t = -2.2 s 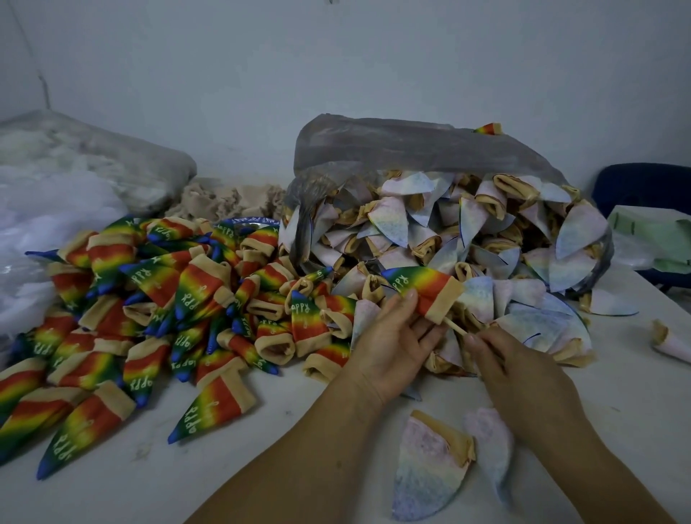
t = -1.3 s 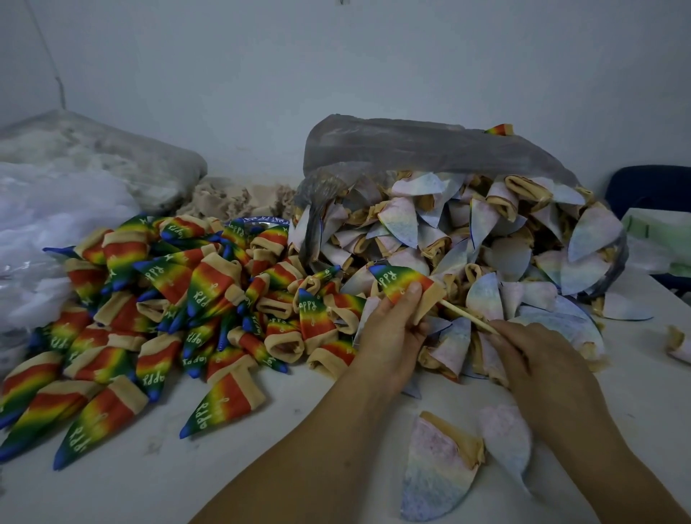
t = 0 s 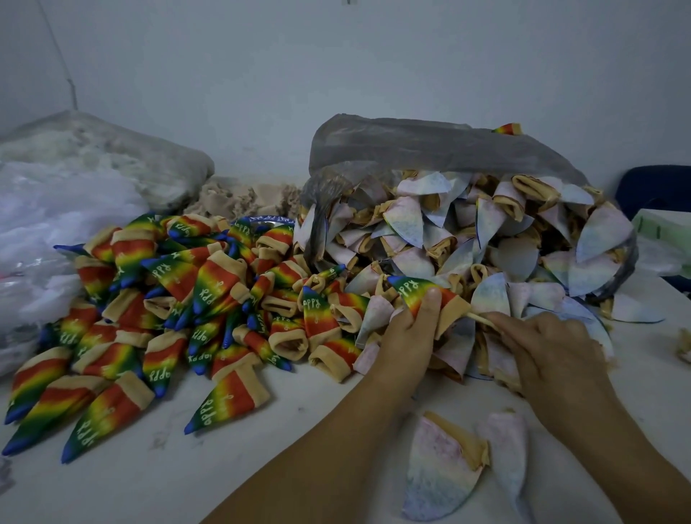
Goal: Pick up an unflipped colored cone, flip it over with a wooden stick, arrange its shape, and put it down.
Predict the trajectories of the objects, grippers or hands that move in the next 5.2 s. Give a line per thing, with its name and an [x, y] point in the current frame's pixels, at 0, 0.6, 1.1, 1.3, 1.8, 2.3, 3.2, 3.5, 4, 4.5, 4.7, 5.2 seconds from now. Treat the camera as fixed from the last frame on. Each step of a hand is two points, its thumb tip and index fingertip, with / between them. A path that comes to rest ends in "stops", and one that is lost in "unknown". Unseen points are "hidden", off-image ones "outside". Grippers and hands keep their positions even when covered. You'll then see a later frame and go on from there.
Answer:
wooden stick: [482, 320] [469, 324] [487, 313] [484, 316] [481, 315] [486, 322] [482, 315] [527, 293] [495, 288] [505, 289] [490, 285] [533, 273]
rainbow fabric cone: [430, 299] [429, 297] [421, 291] [427, 290] [422, 286] [439, 295] [396, 279] [408, 281] [484, 321] [473, 325] [477, 329] [481, 330]
left hand: [436, 286]/[452, 314] [437, 288]/[446, 332] [429, 279]/[429, 310] [435, 285]/[446, 313] [430, 288]/[431, 325] [452, 297]/[458, 328] [408, 284]/[426, 283] [425, 298]/[436, 282] [468, 306]/[485, 307] [468, 302]/[475, 305] [476, 311]/[476, 310] [447, 285]/[480, 298]
right hand: [525, 345]/[500, 318] [489, 356]/[476, 325] [518, 331]/[514, 328] [508, 332]/[498, 331] [503, 334]/[495, 326] [498, 336]/[490, 324] [510, 335]/[502, 335] [545, 330]/[533, 335] [491, 328]/[487, 347] [491, 325]/[468, 344] [482, 323]/[477, 332] [485, 320]/[487, 333]

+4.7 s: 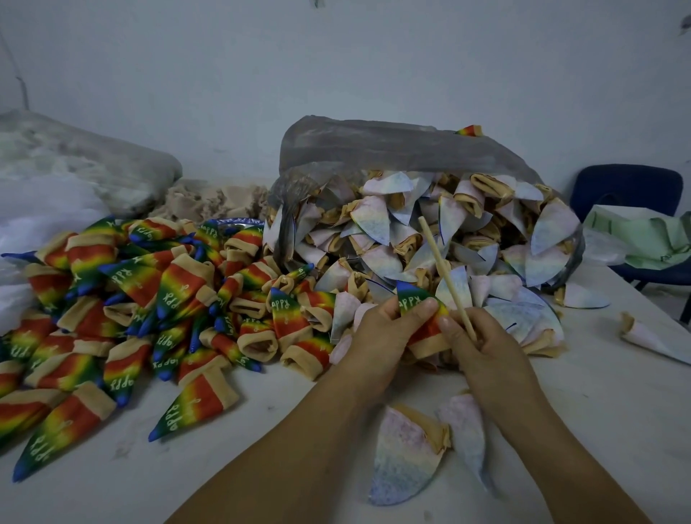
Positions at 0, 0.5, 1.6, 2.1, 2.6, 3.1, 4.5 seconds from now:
wooden stick: [448, 279] [485, 265] [559, 255] [569, 270] [532, 268] [526, 269] [509, 265]
rainbow fabric cone: [422, 318] [427, 316] [479, 328] [475, 321] [267, 271] stops
rainbow fabric cone: hidden hidden [379, 318] [379, 318] [393, 326] [404, 334] [452, 326]
left hand: [436, 304]/[438, 303] [409, 281]/[441, 291] [476, 329]/[467, 331] [472, 327]/[477, 334] [409, 284]/[399, 267] [390, 301]/[390, 307] [446, 302]/[462, 297]
right hand: [441, 315]/[437, 324] [444, 312]/[445, 324] [487, 298]/[463, 302] [496, 295]/[469, 311] [503, 298]/[469, 312] [499, 302]/[467, 328] [475, 302]/[465, 311]

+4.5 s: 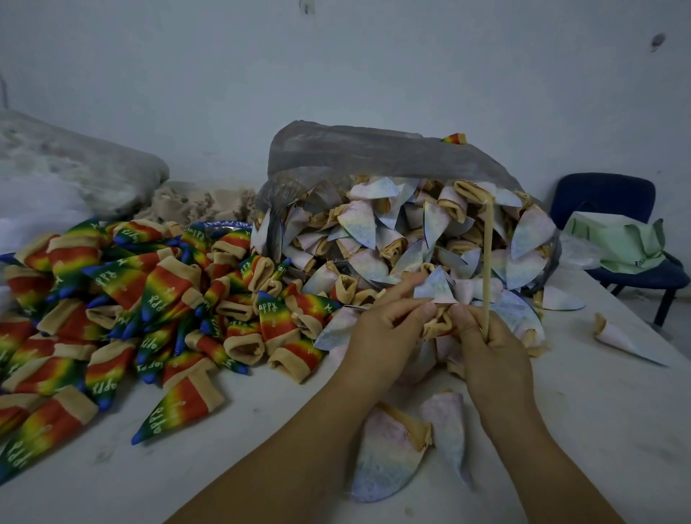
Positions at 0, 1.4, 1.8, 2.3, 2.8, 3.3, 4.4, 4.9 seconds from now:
wooden stick: [487, 268] [523, 261] [493, 273] [473, 278] [499, 269] [506, 268] [509, 288] [520, 292]
rainbow fabric cone: [434, 326] [442, 318] [434, 309] [439, 303] [429, 298] [417, 308] [424, 315] [436, 302]
left hand: [428, 304]/[444, 299] [425, 297]/[445, 307] [427, 295]/[437, 296] [422, 295]/[439, 293] [416, 294]/[428, 291] [407, 294]/[418, 298] [397, 282]/[422, 304] [412, 303]/[417, 287]
right hand: [455, 304]/[446, 312] [466, 295]/[440, 311] [453, 304]/[446, 306] [450, 313]/[439, 321] [443, 304]/[443, 307] [437, 310]/[433, 311] [446, 309]/[449, 327] [455, 310]/[451, 323]

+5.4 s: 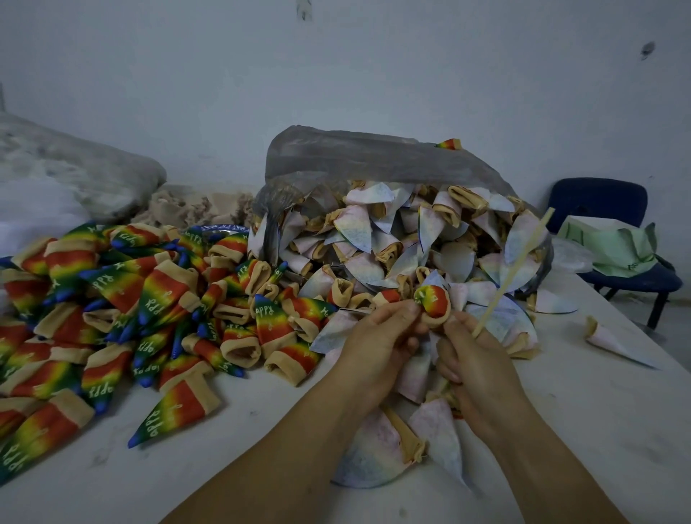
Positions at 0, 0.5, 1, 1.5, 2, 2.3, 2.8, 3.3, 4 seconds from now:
wooden stick: [510, 279] [491, 272] [494, 270] [417, 296] [397, 322] [403, 328] [410, 337] [398, 331] [371, 326]
rainbow fabric cone: [432, 304] [440, 312] [433, 321] [371, 310] [345, 304] [353, 307] [355, 307] [354, 303] [334, 308]
left hand: [414, 310]/[423, 310] [417, 309]/[425, 317] [454, 325]/[446, 279] [372, 291]/[371, 287] [338, 280]/[348, 274] [357, 284]/[353, 271] [351, 270]/[371, 302] [334, 271]/[365, 291] [327, 284]/[350, 312]
right hand: [444, 318]/[429, 323] [442, 304]/[443, 295] [441, 308]/[442, 300] [427, 325]/[426, 343] [434, 336]/[446, 354] [431, 337]/[439, 355] [415, 346]/[428, 361] [413, 345]/[416, 358] [388, 344]/[391, 354]

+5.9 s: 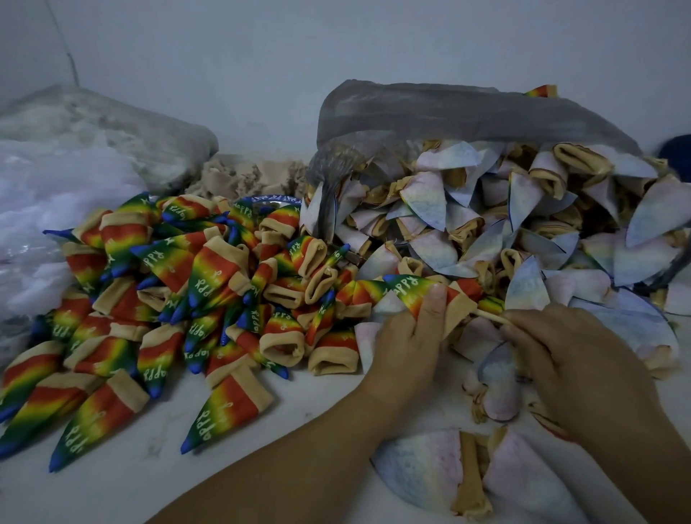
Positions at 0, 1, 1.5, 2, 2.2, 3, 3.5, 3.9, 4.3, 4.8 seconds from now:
wooden stick: [491, 317] [490, 308] [484, 297] [492, 308] [493, 316] [497, 309] [497, 324] [490, 327] [495, 327] [502, 319]
rainbow fabric cone: [430, 301] [418, 288] [404, 280] [414, 288] [426, 307] [426, 294] [432, 310] stops
left hand: [452, 291]/[463, 313] [423, 281]/[451, 337] [415, 270]/[447, 303] [433, 283]/[439, 290] [435, 272]/[437, 298] [432, 278]/[440, 315] [453, 294]/[457, 298] [444, 285]/[460, 342] [454, 294]/[469, 327] [429, 284]/[447, 273]
right hand: [513, 324]/[503, 324] [516, 326]/[501, 330] [519, 320]/[505, 335] [526, 331]/[522, 324] [542, 338]/[525, 325] [522, 319]/[505, 327] [519, 326]/[506, 335] [509, 338]/[489, 330] [504, 326]/[484, 327] [530, 326]/[516, 325]

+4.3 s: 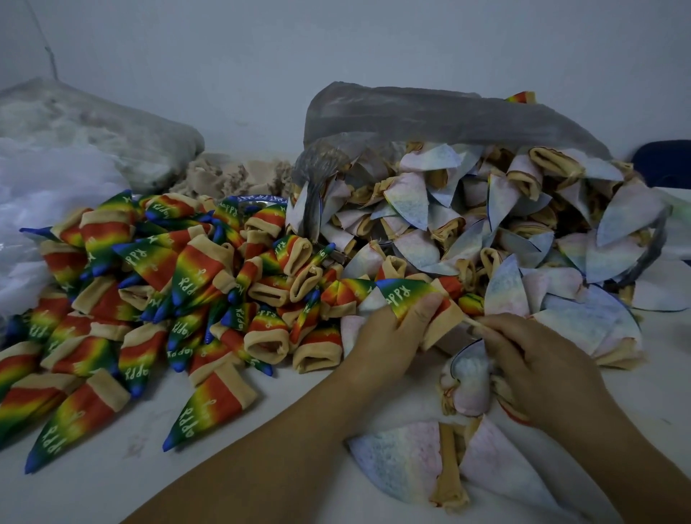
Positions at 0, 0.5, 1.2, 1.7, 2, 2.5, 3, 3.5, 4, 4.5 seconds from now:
wooden stick: [473, 322] [481, 315] [477, 313] [475, 312] [472, 301] [485, 285] [470, 280] [462, 286] [481, 272] [439, 310]
rainbow fabric cone: [423, 306] [418, 307] [406, 326] [415, 295] [368, 272] [465, 313] [454, 295] [443, 307] [438, 323] [379, 280]
left hand: [434, 291]/[449, 323] [411, 281]/[428, 271] [401, 274]/[415, 309] [401, 279]/[418, 303] [356, 262]/[373, 269] [453, 309]/[470, 309] [453, 311]/[450, 318] [446, 318]/[459, 311] [453, 326]/[460, 317] [388, 272]/[406, 269]
right hand: [481, 321]/[464, 322] [506, 321]/[494, 320] unknown

